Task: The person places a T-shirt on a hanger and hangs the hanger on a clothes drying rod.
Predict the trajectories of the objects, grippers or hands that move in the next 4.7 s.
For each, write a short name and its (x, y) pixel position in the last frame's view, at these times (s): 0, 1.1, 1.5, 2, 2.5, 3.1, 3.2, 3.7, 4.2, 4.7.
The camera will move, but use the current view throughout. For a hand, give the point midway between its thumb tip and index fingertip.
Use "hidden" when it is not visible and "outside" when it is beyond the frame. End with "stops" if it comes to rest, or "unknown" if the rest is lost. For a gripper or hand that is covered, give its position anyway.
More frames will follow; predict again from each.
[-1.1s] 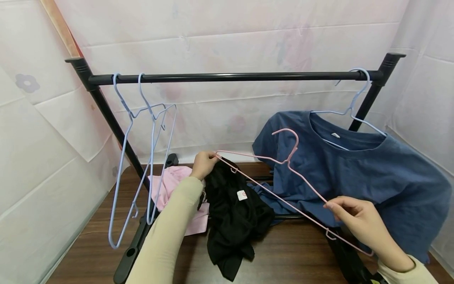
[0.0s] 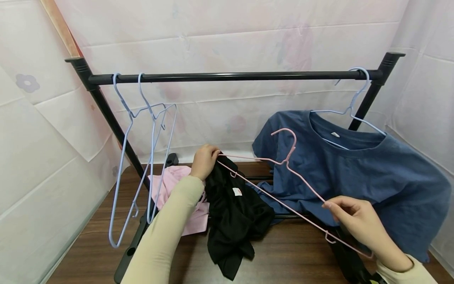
pink wire hanger: (287, 171) (283, 161) (280, 163) (277, 166) (277, 159) (273, 154) (273, 154) (267, 152) (263, 151) (258, 148)
black T-shirt: (235, 215) (236, 213) (236, 212) (235, 211) (237, 209) (238, 205) (238, 205) (238, 203) stops
left hand: (214, 151) (223, 147) (216, 145) (213, 143) (219, 144) (229, 146) (231, 146) (237, 148) (241, 149) (247, 153)
right hand: (321, 208) (311, 199) (310, 202) (308, 207) (304, 203) (298, 194) (297, 193) (291, 190) (286, 187) (280, 186)

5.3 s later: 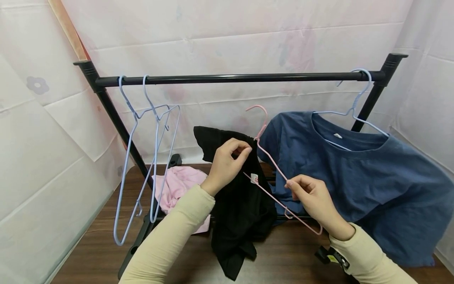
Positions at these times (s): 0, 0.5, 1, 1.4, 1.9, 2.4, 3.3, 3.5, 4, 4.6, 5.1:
pink wire hanger: (258, 147) (257, 147) (257, 147) (255, 149) (254, 150) (253, 149) (249, 145) (248, 145) (248, 145) (247, 144) (244, 143)
left hand: (245, 148) (240, 132) (242, 138) (241, 144) (240, 146) (238, 146) (234, 142) (234, 143) (234, 143) (233, 143) (230, 142)
right hand: (282, 186) (281, 186) (282, 185) (282, 184) (284, 182) (287, 171) (261, 195) (255, 201) (250, 214) (250, 223) (263, 204)

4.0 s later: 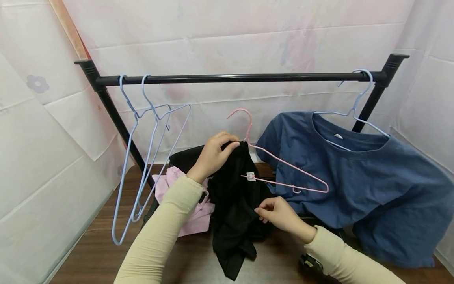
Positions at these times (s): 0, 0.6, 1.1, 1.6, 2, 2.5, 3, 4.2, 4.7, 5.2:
pink wire hanger: (248, 145) (247, 144) (244, 143) (242, 142) (239, 140) (237, 139) (235, 140) (232, 140) (234, 140) (236, 141)
black T-shirt: (236, 199) (236, 199) (238, 198) (246, 196) (248, 195) (250, 192) (252, 191) (254, 190) stops
left hand: (235, 143) (233, 143) (230, 141) (228, 140) (226, 139) (223, 139) (221, 139) (218, 139) (220, 140) (222, 141)
right hand: (251, 215) (250, 224) (264, 204) (281, 189) (288, 186) (297, 181) (304, 178) (311, 166) (305, 158) (290, 156)

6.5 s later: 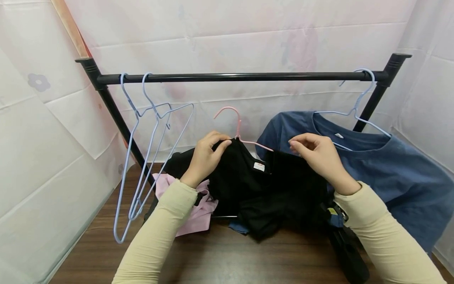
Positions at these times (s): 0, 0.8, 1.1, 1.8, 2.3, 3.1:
pink wire hanger: (239, 141) (237, 140) (239, 140) (247, 136) (255, 133) (258, 132)
left hand: (226, 141) (224, 141) (226, 140) (218, 137) (212, 139) (205, 143)
right hand: (284, 145) (288, 157) (286, 156) (293, 156) (301, 156) (304, 156)

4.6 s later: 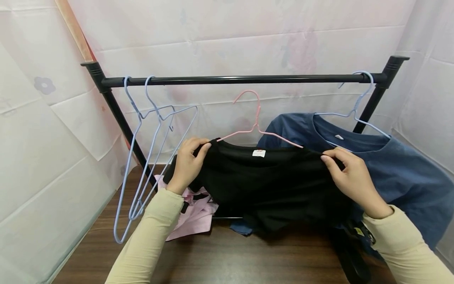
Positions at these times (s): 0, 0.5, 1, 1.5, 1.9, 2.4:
pink wire hanger: (256, 130) (263, 124) (276, 115) (294, 105) (306, 100) (316, 95)
black T-shirt: (265, 185) (271, 182) (282, 178) (297, 173) (306, 171) (314, 169)
left hand: (204, 143) (206, 140) (209, 141) (208, 156) (197, 168) (190, 183)
right hand: (317, 158) (329, 152) (348, 146) (369, 144) (380, 142) (393, 135)

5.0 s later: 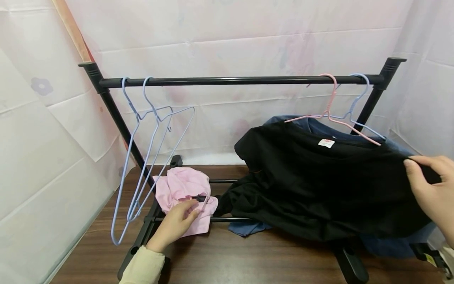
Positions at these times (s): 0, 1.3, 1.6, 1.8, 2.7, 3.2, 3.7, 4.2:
right hand: (407, 158) (319, 155) (286, 156) (272, 157) (211, 156) (181, 154) (154, 155) (142, 159)

